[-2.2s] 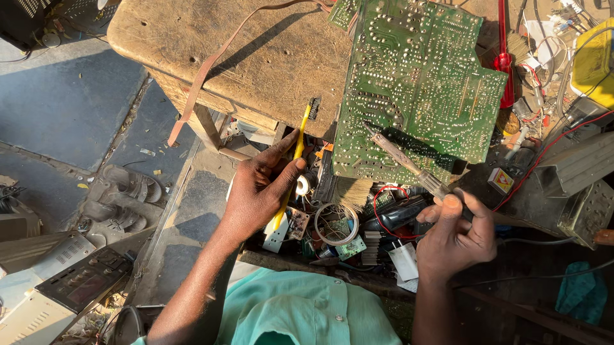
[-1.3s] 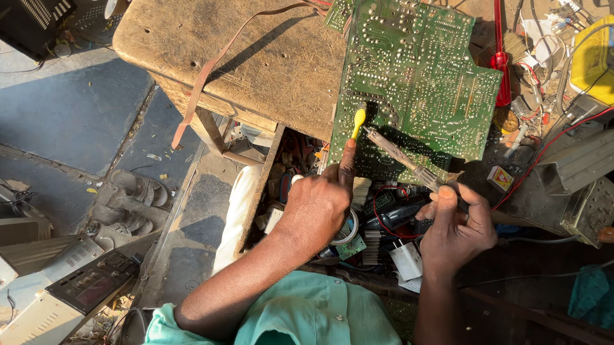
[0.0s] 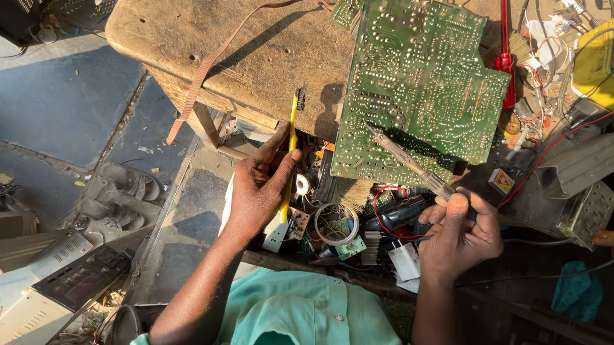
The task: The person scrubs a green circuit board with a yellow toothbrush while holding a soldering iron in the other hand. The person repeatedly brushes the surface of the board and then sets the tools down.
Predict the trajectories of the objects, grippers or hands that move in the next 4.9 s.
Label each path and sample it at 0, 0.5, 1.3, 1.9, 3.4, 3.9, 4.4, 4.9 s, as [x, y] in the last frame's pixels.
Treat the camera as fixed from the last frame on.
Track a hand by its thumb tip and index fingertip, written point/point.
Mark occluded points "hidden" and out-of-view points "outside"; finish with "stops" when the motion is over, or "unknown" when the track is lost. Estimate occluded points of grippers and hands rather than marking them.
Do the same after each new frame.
yellow toothbrush: [292, 155] [339, 159] [353, 251] [297, 154] [321, 85] [349, 158] [352, 160] [342, 189]
soldering iron: [429, 177] [432, 179] [454, 182] [440, 172] [434, 172] [430, 175] [521, 201] [463, 180]
left hand: [296, 157]/[287, 127] [339, 180]/[334, 136] [351, 249]/[367, 225] [303, 160]/[293, 123] [334, 96]/[324, 47] [333, 186]/[349, 130] [352, 187]/[359, 157] [342, 184]/[348, 164]
right hand: [459, 197]/[459, 191] [457, 192]/[458, 191] [490, 205]/[488, 202] [475, 187]/[470, 188] [464, 186]/[466, 185] [457, 191]/[458, 188] [566, 249]/[555, 249] [507, 205]/[504, 205]

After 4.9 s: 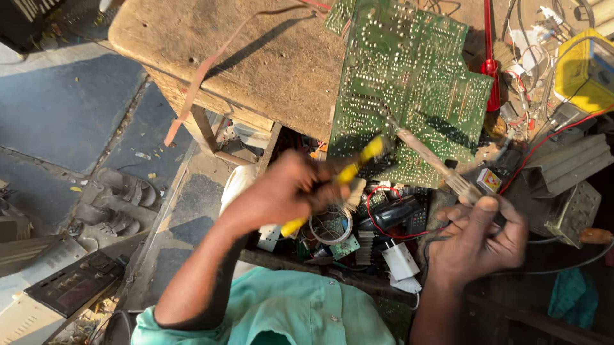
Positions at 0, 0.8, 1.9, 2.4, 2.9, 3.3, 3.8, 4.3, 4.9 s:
yellow toothbrush: [336, 184] [315, 101] [330, 136] [351, 174] [349, 195] [305, 102] [324, 94] [320, 97] [355, 177]
soldering iron: [451, 176] [425, 167] [428, 164] [486, 177] [476, 180] [441, 173] [432, 166] [429, 164] [484, 175]
left hand: [336, 180]/[342, 160] [325, 116]/[314, 74] [332, 159]/[328, 109] [349, 205]/[362, 177] [359, 213]/[376, 193] [312, 109]/[301, 71] [333, 115]/[323, 66] [330, 112]/[320, 69] [333, 188]/[350, 134]
right hand: [492, 200]/[490, 200] [464, 184]/[460, 187] [462, 176]/[462, 182] [526, 208]/[518, 209] [516, 208]/[507, 208] [479, 188]/[476, 192] [471, 183]/[464, 186] [467, 178]/[464, 181] [517, 199]/[510, 200]

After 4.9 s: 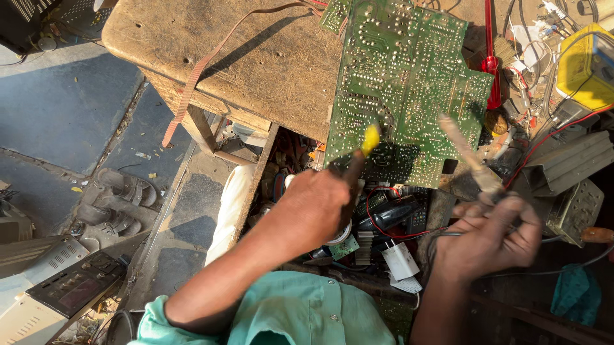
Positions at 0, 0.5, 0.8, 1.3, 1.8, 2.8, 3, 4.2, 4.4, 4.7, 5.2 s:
yellow toothbrush: [352, 178] [349, 227] [294, 144] [301, 152] [345, 158] [312, 189] [296, 170] [351, 178] [341, 166] [344, 221] [285, 153]
soldering iron: [483, 174] [448, 167] [432, 170] [426, 170] [426, 171] [433, 174] [427, 174] [444, 178] [511, 185] [462, 180] [430, 174]
left hand: [330, 189]/[347, 135] [351, 234]/[371, 216] [300, 152]/[295, 120] [310, 157]/[303, 124] [339, 184]/[348, 131] [323, 200]/[327, 170] [303, 177]/[302, 143] [328, 200]/[345, 145] [320, 183]/[340, 137] [338, 217]/[347, 208] [291, 155]/[281, 124]
right hand: [515, 199]/[509, 199] [488, 190]/[485, 188] [471, 189]/[469, 189] [463, 184]/[460, 184] [457, 182]/[456, 185] [467, 195]/[471, 192] [464, 193]/[463, 193] [480, 196]/[472, 200] [539, 219]/[524, 220] [500, 200]/[490, 205] [467, 194]/[469, 193]

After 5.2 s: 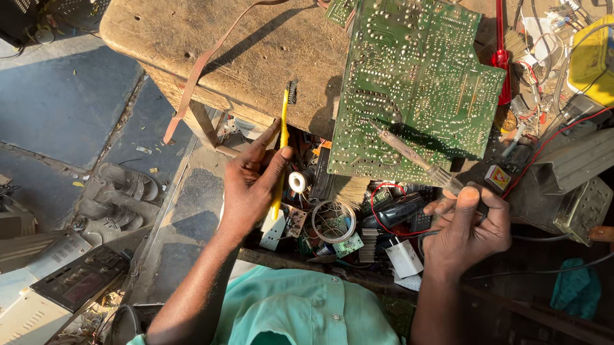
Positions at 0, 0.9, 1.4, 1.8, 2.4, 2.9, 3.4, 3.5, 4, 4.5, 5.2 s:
yellow toothbrush: [283, 151] [285, 147] [286, 149] [335, 161] [337, 214] [288, 185] [297, 186] [295, 183] [340, 166] [347, 175] [312, 203]
soldering iron: [433, 172] [424, 173] [422, 173] [422, 173] [446, 177] [425, 176] [425, 176] [424, 176] [422, 177] [515, 192] [434, 173]
left hand: [289, 153]/[279, 121] [293, 159]/[275, 123] [295, 159]/[276, 122] [334, 182]/[334, 129] [327, 224]/[338, 208] [295, 191]/[301, 159] [301, 192]/[304, 159] [302, 191]/[304, 156] [339, 188]/[339, 136] [336, 214]/[364, 168] [321, 213]/[327, 188]
right hand: [471, 193]/[472, 191] [464, 197]/[465, 193] [460, 195]/[465, 192] [457, 195]/[460, 192] [482, 200]/[485, 199] [464, 199]/[466, 197] [461, 199]/[466, 198] [460, 197]/[460, 197] [453, 197]/[459, 194] [545, 228]/[530, 230] [472, 195]/[473, 195]

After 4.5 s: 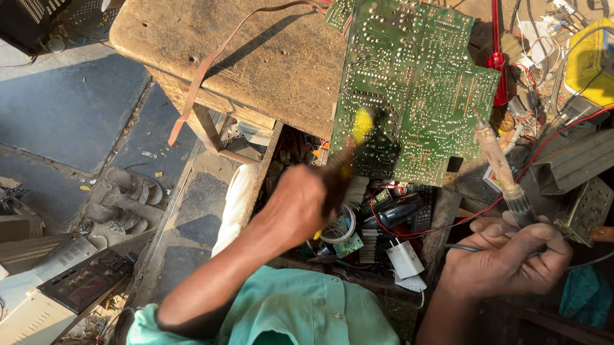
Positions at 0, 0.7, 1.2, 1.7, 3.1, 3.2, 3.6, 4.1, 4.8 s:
yellow toothbrush: [342, 172] [308, 199] [307, 199] [317, 167] [314, 214] [299, 217] [293, 217] [295, 216] [313, 172]
soldering iron: [509, 188] [430, 171] [425, 171] [422, 170] [439, 179] [432, 177] [426, 175] [424, 174] [421, 171]
left hand: [332, 211]/[360, 165] [316, 208]/[323, 185] [312, 208]/[322, 181] [321, 180]/[317, 139] [317, 228]/[327, 198] [303, 229]/[314, 201] [297, 226]/[307, 201] [298, 226]/[308, 200] [315, 193]/[311, 150]
right hand: [539, 223]/[525, 226] [467, 192]/[468, 192] [459, 190]/[460, 188] [450, 188]/[457, 186] [474, 199]/[470, 200] [468, 199]/[470, 197] [460, 196]/[462, 196] [462, 194]/[458, 195] [452, 187]/[455, 186]

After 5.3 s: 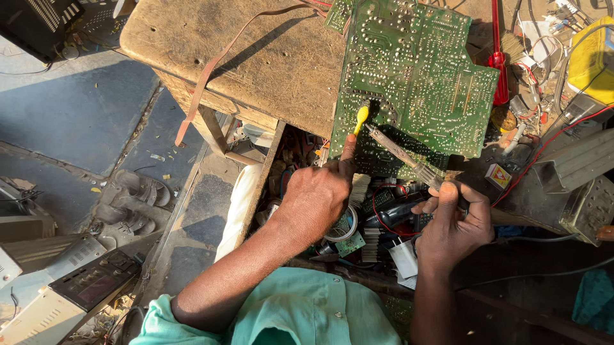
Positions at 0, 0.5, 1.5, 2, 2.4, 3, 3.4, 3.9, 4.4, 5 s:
yellow toothbrush: [346, 163] [343, 150] [281, 183] [281, 184] [280, 184] [276, 186] [336, 159] [351, 162] [353, 171] [280, 162]
soldering iron: [420, 170] [484, 179] [428, 169] [423, 167] [423, 166] [434, 154] [430, 155] [428, 161] [503, 177] [441, 166]
left hand: [330, 188]/[345, 134] [333, 194]/[340, 186] [285, 192]/[276, 161] [285, 193]/[277, 161] [285, 192]/[276, 161] [282, 192]/[274, 159] [333, 180]/[331, 130] [347, 186]/[351, 133] [352, 187]/[364, 161] [286, 164]/[282, 134]
right hand: [447, 186]/[451, 186] [522, 214]/[511, 218] [464, 187]/[466, 188] [460, 183]/[455, 187] [461, 181]/[459, 185] [471, 159]/[470, 161] [464, 164]/[466, 165] [469, 174]/[466, 176] [552, 216]/[540, 218] [481, 181]/[482, 180]

